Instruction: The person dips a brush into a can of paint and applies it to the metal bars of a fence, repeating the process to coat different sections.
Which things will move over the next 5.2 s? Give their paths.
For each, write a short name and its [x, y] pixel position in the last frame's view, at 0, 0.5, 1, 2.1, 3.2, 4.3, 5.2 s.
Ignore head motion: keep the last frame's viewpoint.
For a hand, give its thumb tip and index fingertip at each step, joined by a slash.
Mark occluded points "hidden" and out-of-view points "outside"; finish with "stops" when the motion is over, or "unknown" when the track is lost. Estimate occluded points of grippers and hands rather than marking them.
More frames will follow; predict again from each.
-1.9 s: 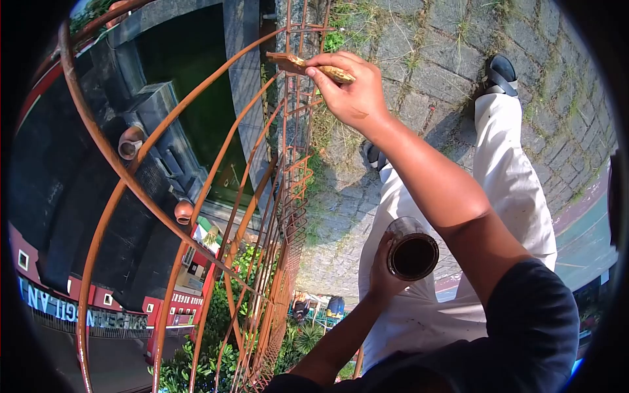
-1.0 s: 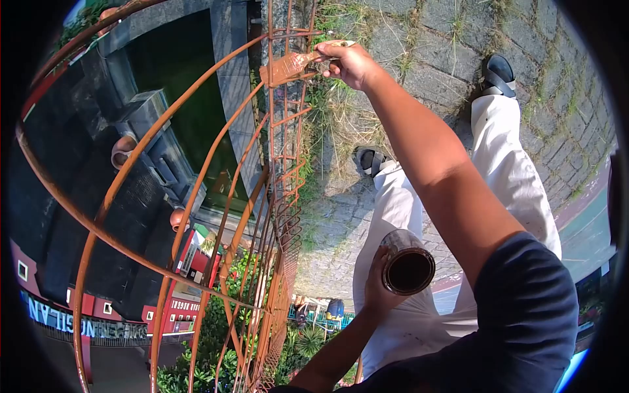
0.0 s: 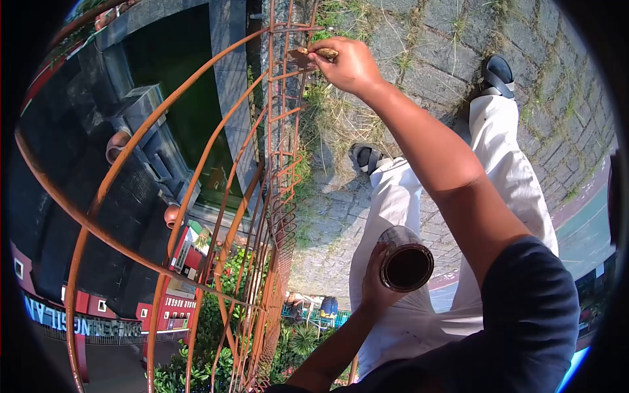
wooden-handled paintbrush: [312, 55] [310, 55] [341, 63] [332, 47] [348, 28] [337, 15] [329, 6]
right hand: [312, 54]/[313, 46] [318, 54]/[320, 51] [343, 62]/[342, 54] [341, 51]/[336, 52] [351, 20]/[351, 20] [344, 9]/[343, 6] [333, 4]/outside

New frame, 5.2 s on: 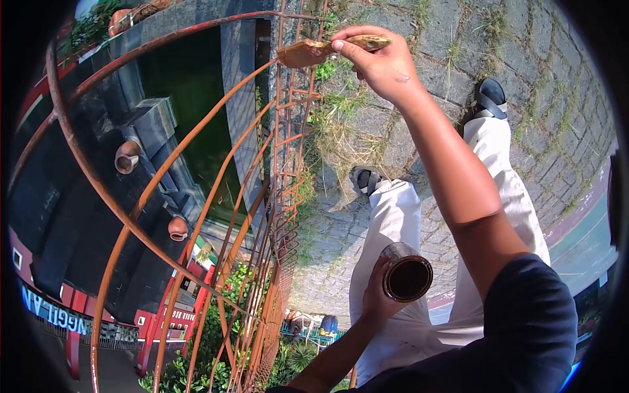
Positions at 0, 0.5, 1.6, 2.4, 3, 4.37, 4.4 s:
wooden-handled paintbrush: [329, 48] [324, 42] [311, 49] [557, 110] hidden hidden hidden
open can of brown paint: [406, 273] [408, 275] [408, 274] [411, 312] outside hidden hidden
left hand: [415, 294]/[386, 264] [417, 294]/[388, 265] [417, 293]/[389, 263] [428, 327]/[389, 297] outside unknown
right hand: [332, 46]/[332, 41] [338, 32]/[336, 35] [332, 36]/[327, 38] [567, 119]/[564, 108] unknown

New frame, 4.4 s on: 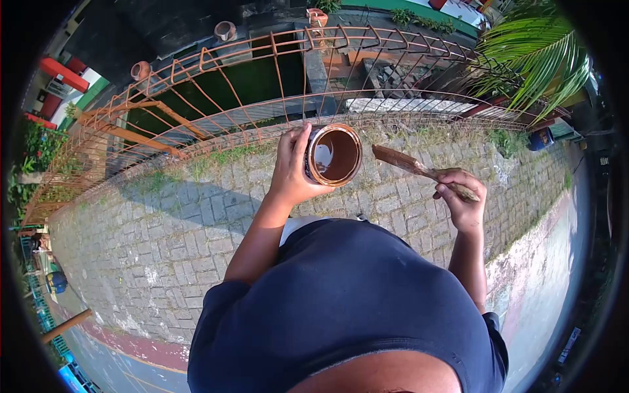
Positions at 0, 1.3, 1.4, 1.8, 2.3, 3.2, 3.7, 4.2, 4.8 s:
wooden-handled paintbrush: [423, 170] [408, 193] [412, 190] [437, 179] [457, 168] [211, 127] [308, 98] [427, 91] [443, 89]
open can of brown paint: [333, 155] [265, 138] [260, 122] [310, 148] [314, 126] [207, 127] [262, 110] [376, 85] [371, 79]
left hand: [335, 179]/[310, 124] [273, 173]/[238, 103] [279, 162]/[235, 97] [318, 180]/[276, 107] [328, 157]/[247, 95] [233, 158]/[172, 99] [275, 139]/[221, 75] [380, 113]/[341, 47] [381, 105]/[331, 51]
right hand: [435, 187]/[438, 180] [421, 211]/[423, 199] [424, 210]/[427, 198] [448, 194]/[451, 186] [478, 201]/[496, 178] [216, 133]/[209, 122] [329, 104]/[322, 89] [452, 104]/[444, 99] [457, 106]/[460, 99]

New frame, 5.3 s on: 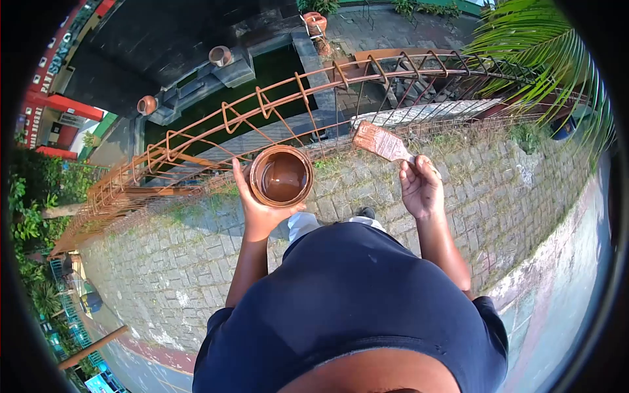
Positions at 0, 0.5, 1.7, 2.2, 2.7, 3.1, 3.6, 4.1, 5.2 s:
wooden-handled paintbrush: [395, 151] [391, 122] [350, 106] [350, 97] [352, 124] [376, 124] [374, 115] [362, 86] [323, 95]
open can of brown paint: [281, 177] [215, 154] [225, 163] [213, 160] [219, 163] [214, 173] [214, 166] [228, 168] [221, 170]
left hand: [306, 207]/[233, 160] [227, 188]/[183, 133] [242, 186]/[184, 154] [228, 182]/[177, 148] [235, 185]/[182, 153] [231, 192]/[175, 164] [231, 188]/[174, 148] [246, 188]/[186, 148] [239, 188]/[179, 152]
right hand: [422, 160]/[421, 158] [406, 139]/[411, 139] [358, 114]/[366, 113] [354, 110]/[358, 110] [354, 139]/[353, 135] [388, 131]/[392, 132] [387, 123]/[389, 125] [375, 92]/[378, 97] [337, 103]/[339, 106]

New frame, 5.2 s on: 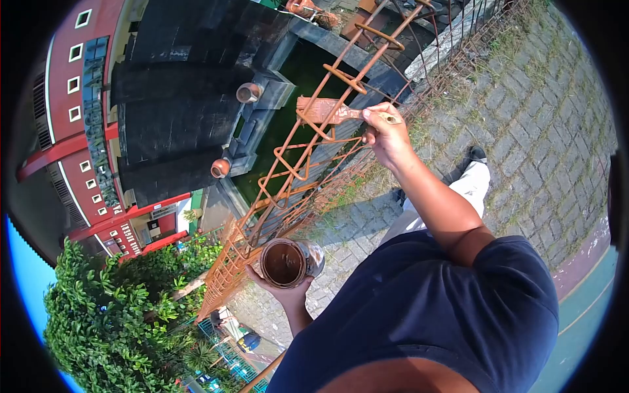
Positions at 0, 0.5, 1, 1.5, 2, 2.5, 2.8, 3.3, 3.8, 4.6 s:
wooden-handled paintbrush: [344, 113] [352, 114] [355, 114] [361, 107] [380, 113] [345, 153] [345, 162] [329, 175] [330, 164] [373, 101]
open can of brown paint: [290, 262] [294, 263] [298, 262] [319, 268] [329, 269] [292, 267] [287, 270] [278, 275] [281, 274] [304, 264]
left hand: [314, 276]/[245, 264] [317, 276]/[250, 266] [321, 276]/[253, 264] [344, 278]/[270, 277] [355, 280]/[279, 276] [306, 284]/[255, 256] [298, 289]/[254, 256] [290, 292]/[246, 264] [291, 290]/[249, 262] [320, 283]/[263, 253]
right hand: [365, 111]/[371, 112] [368, 115]/[375, 117] [363, 120]/[371, 120] [378, 102]/[382, 103] [388, 117]/[394, 116] [342, 167]/[348, 168] [343, 173]/[348, 174] [326, 179]/[331, 183] [331, 176]/[335, 177] [390, 102]/[392, 107]

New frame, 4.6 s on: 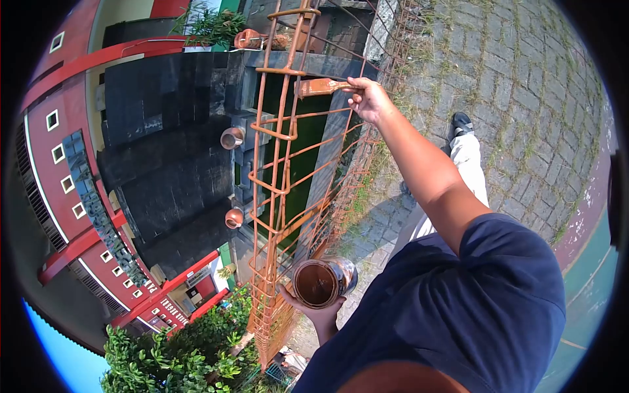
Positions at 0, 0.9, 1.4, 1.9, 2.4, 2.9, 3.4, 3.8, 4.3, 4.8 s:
wooden-handled paintbrush: [330, 86] [313, 92] [330, 107] [336, 124] [374, 132] [343, 153] [286, 157] [290, 156] [288, 160] [287, 165]
open can of brown paint: [322, 282] [351, 267] [323, 284] [307, 295] [303, 315] [321, 325] [332, 336] [304, 332] [299, 321] [306, 316]
left hand: [346, 297]/[277, 285] [380, 279]/[298, 281] [345, 297]/[280, 288] [325, 312]/[271, 292] [325, 332]/[269, 308] [347, 338]/[290, 325] [354, 343]/[308, 343] [324, 344]/[286, 331] [316, 331]/[281, 321] [326, 326]/[288, 318]
right hand: [347, 79]/[351, 84] [324, 73]/[326, 72] [345, 96]/[347, 95] [354, 126]/[357, 123] [380, 125]/[385, 123] [368, 150]/[372, 146] [303, 150]/[310, 145] [298, 151]/[303, 145] [303, 152]/[307, 150] [299, 154]/[304, 150]

